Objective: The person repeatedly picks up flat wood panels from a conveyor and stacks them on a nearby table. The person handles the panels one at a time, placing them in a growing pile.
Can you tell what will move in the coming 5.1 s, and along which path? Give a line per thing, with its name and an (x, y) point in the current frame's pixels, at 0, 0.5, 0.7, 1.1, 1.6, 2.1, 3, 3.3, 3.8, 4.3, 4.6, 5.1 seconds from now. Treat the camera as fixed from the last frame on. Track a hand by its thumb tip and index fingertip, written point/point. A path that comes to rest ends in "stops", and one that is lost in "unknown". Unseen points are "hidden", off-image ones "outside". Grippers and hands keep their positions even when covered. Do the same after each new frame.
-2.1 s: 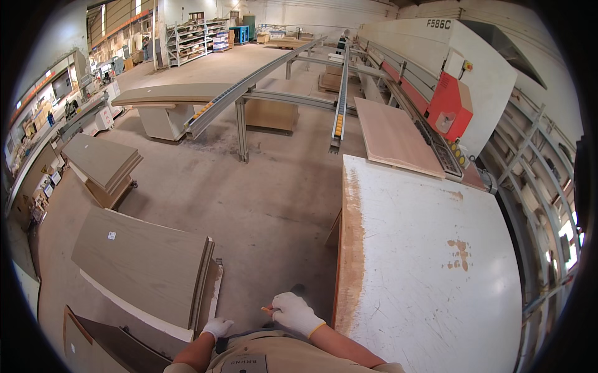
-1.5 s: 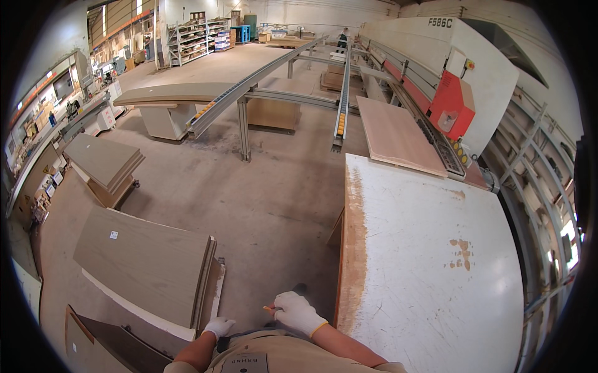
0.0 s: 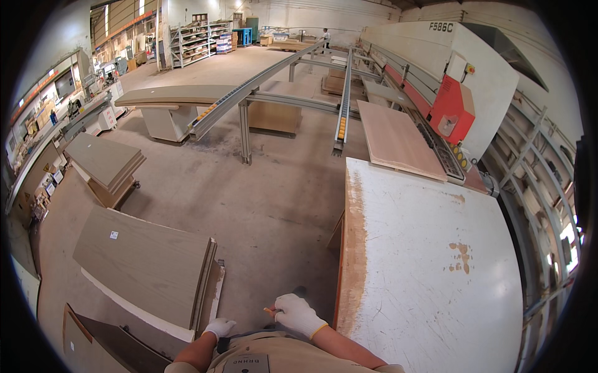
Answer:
gray-brown wood panel with label: (385, 93) (385, 93) (385, 93) (385, 93) (385, 93) (385, 93) (385, 93) (385, 93) (385, 93) (414, 121) (417, 146) (429, 145)
left hand: (235, 323)/(228, 324) (234, 322)/(227, 324) (235, 322)/(228, 324) (236, 323)/(228, 324) (236, 322)/(229, 323) (235, 322)/(228, 323) (278, 266)/(280, 267) (321, 209)/(325, 208) (375, 159)/(375, 159) (396, 164)/(395, 153) (401, 184)/(401, 172) (387, 141)/(385, 137)
right hand: (273, 314)/(276, 311) (273, 314)/(276, 311) (274, 314)/(276, 311) (273, 314)/(275, 311) (274, 311)/(277, 308) (307, 279)/(311, 278) (321, 281)/(324, 274) (332, 196)/(336, 187) (359, 129)/(369, 124) (385, 145)/(404, 140) (413, 191)/(413, 196) (407, 225)/(411, 224)

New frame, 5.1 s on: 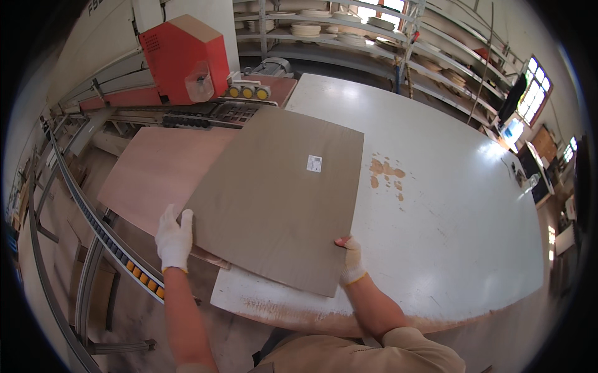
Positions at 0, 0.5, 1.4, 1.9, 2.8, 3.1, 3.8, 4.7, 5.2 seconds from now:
gray-brown wood panel with label: (285, 191) (392, 243) (415, 254) (406, 254) (404, 250) (406, 250) (412, 243) stops
gray-brown wood panel with label: hidden hidden (117, 213) (117, 213) (117, 213) (117, 213) (202, 179) (302, 190) (451, 263)
left hand: (187, 213)/(175, 209) (291, 274)/(288, 274) (338, 290)/(330, 286) (342, 288)/(332, 283) (343, 287)/(332, 277) (344, 288)/(333, 277) (210, 217)/(192, 210) (199, 200)/(187, 200) (263, 230)/(264, 240)
right hand: (335, 240)/(327, 227) (429, 289)/(422, 280) (430, 276)/(435, 262) (431, 271)/(435, 254) (433, 270)/(437, 252) (433, 271)/(437, 253) (378, 271)/(378, 253) (322, 215)/(325, 218) (406, 257)/(406, 263)

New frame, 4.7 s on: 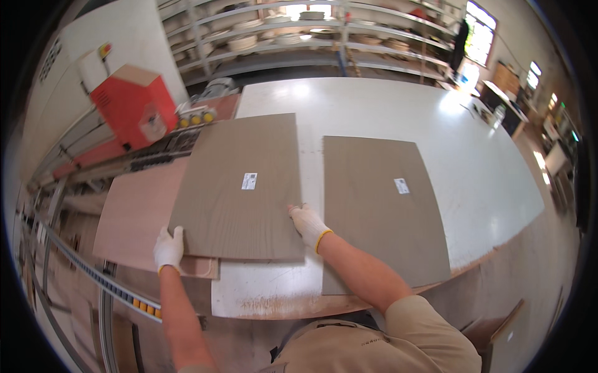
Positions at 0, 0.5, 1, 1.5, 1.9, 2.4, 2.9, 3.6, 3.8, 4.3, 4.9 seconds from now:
gray-brown wood panel with label: (243, 185) (360, 204) (434, 216) (418, 216) (408, 216) (392, 218) (386, 219) (384, 221) (379, 218) (378, 215) (382, 206)
left hand: (179, 227)/(169, 231) (238, 236)/(244, 246) (311, 244)/(308, 258) (313, 264)/(303, 247) (327, 262)/(315, 246) (341, 263)/(317, 245) (345, 267)/(320, 247) (347, 267)/(323, 246) (344, 268)/(319, 247) (346, 268)/(321, 247) (344, 264)/(325, 242)
right hand: (289, 207)/(295, 210) (381, 222)/(385, 229) (439, 237)/(437, 243) (433, 249)/(441, 235) (428, 243)/(440, 231) (433, 241)/(443, 229) (437, 237)/(446, 223) (418, 216)/(412, 198) (446, 314)/(436, 296) outside (244, 359)/(241, 355)

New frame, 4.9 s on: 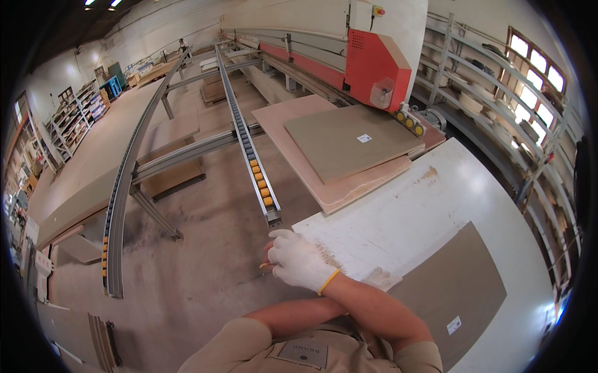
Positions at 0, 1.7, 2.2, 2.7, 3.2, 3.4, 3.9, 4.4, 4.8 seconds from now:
gray-brown wood panel with label: (352, 141) (361, 152) (386, 183) (420, 213) (446, 289) (450, 302) (447, 305) stops
left hand: (389, 304)/(397, 279) (368, 208)/(357, 191) (338, 154)/(325, 157) (374, 191)/(369, 202) (391, 259)/(380, 267) (394, 273)/(383, 273) (388, 282)/(393, 269) (395, 292)/(399, 274) (393, 295)/(400, 274)
right hand: (272, 265)/(275, 261) (386, 194)/(391, 194) (420, 222)/(420, 226) (454, 260)/(451, 270) (449, 350)/(441, 361) (448, 364)/outside (441, 364)/(449, 365) (442, 369)/(453, 365) (441, 372)/(452, 364)

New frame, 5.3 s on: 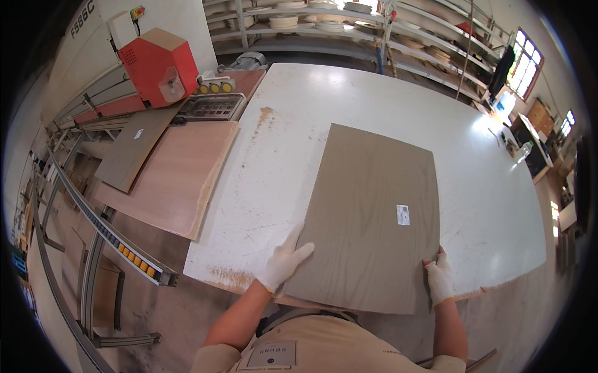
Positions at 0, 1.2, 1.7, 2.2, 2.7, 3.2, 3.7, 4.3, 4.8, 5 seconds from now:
gray-brown wood panel with label: (136, 145) (136, 145) (199, 144) (220, 160) (254, 169) (356, 210) (387, 220) (377, 221) (367, 222) (365, 223)
left hand: (311, 246)/(300, 225) (201, 184)/(188, 178) (224, 198)/(212, 191) (171, 183)/(161, 179) (192, 186)/(199, 195) (273, 227)/(272, 238) (287, 236)/(280, 224) (295, 244)/(295, 228) (305, 247)/(302, 228) (308, 249)/(306, 227)
right hand: (428, 261)/(438, 245) (394, 232)/(409, 213) (224, 195)/(224, 197) (252, 178)/(256, 182) (326, 179)/(332, 187) (424, 253)/(422, 251) (438, 260)/(449, 249) (432, 265)/(435, 247) (434, 257)/(434, 247) (435, 258)/(439, 247)

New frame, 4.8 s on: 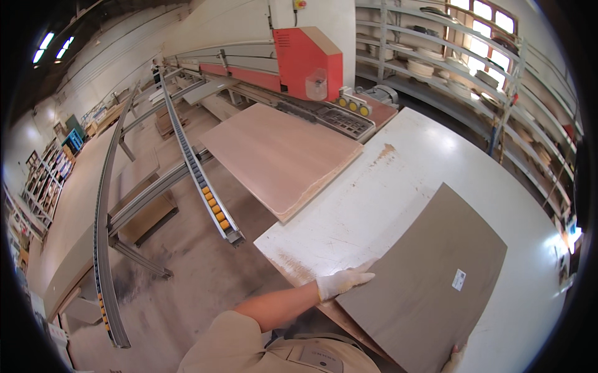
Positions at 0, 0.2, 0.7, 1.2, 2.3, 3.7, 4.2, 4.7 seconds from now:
gray-brown wood panel with label: (432, 280) (433, 280) (435, 280) (438, 277) (438, 282) (453, 286) (453, 286) hidden
gray-brown wood panel with label: (208, 90) (208, 90) (208, 90) (208, 90) (208, 90) (331, 162) (383, 190) (458, 266)
right hand: (457, 341)/(461, 334) (458, 341)/(466, 335) (461, 337)/(465, 331) (461, 339)/(464, 334) (460, 344)/(462, 338) (363, 198)/(367, 204) (420, 222)/(422, 234) (457, 326)/(453, 337)

